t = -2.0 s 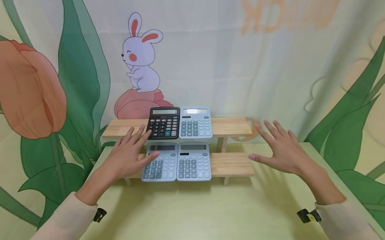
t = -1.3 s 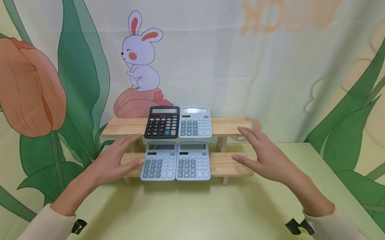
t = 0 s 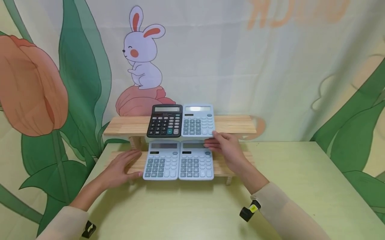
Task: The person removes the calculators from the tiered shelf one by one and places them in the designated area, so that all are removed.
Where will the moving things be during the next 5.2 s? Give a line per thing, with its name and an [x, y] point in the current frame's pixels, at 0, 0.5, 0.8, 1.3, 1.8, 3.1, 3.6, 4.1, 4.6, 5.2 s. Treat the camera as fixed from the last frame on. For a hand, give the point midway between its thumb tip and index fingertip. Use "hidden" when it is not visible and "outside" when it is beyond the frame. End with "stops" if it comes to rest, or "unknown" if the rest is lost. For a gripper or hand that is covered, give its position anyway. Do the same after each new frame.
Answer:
light blue calculator: [199, 120] [205, 126] [205, 126] [205, 127] [228, 122] [274, 147] [269, 150] [269, 152] stops
right hand: [209, 132] [216, 140] [216, 134] [215, 134] [237, 131] [278, 149] [276, 151] stops

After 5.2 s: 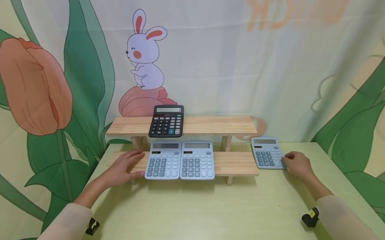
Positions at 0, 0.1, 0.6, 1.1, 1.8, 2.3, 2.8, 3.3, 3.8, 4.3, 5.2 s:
black calculator: [167, 121] [167, 121] [167, 121] [167, 121] [167, 122] [170, 126] [171, 127] [171, 127] [172, 130] [173, 131] [196, 120]
right hand: [277, 154] [276, 149] [247, 125] [195, 135] [178, 136] [181, 141] [182, 139] [182, 134] [181, 137] [183, 138] [207, 128]

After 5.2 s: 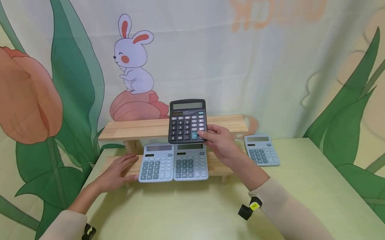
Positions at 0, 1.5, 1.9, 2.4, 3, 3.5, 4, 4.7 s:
black calculator: [188, 121] [287, 129] [294, 142] [293, 147] [292, 149] stops
right hand: [198, 129] [290, 134] [296, 145] [296, 148] [298, 149] [297, 150] [297, 150] [249, 147]

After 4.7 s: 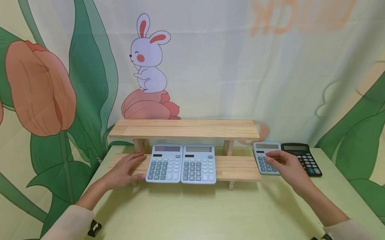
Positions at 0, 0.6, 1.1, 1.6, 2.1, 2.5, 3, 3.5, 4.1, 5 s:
light blue calculator: [199, 164] [199, 164] [198, 164] [201, 169] [203, 174] [202, 174] [202, 177] [202, 180] [235, 168] [291, 164]
right hand: [259, 153] [216, 178] [207, 177] [210, 184] [212, 188] [211, 178] [209, 178] [210, 181] [243, 169] [293, 168]

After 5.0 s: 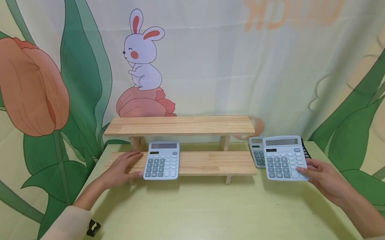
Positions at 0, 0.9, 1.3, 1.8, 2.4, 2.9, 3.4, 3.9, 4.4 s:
light blue calculator: [286, 158] [277, 174] [279, 175] stops
right hand: [288, 161] [281, 173] [284, 173] [285, 176] [272, 165] [226, 163] [193, 175] [175, 174] [173, 173]

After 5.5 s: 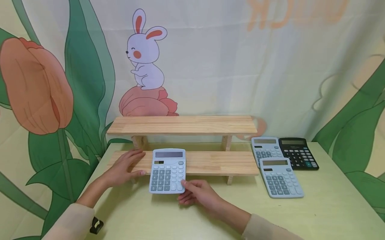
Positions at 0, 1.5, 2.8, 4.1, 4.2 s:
light blue calculator: [168, 171] [169, 177] [280, 159] [317, 174] [317, 175]
right hand: [181, 181] [181, 176] [286, 158] [325, 170] [324, 171]

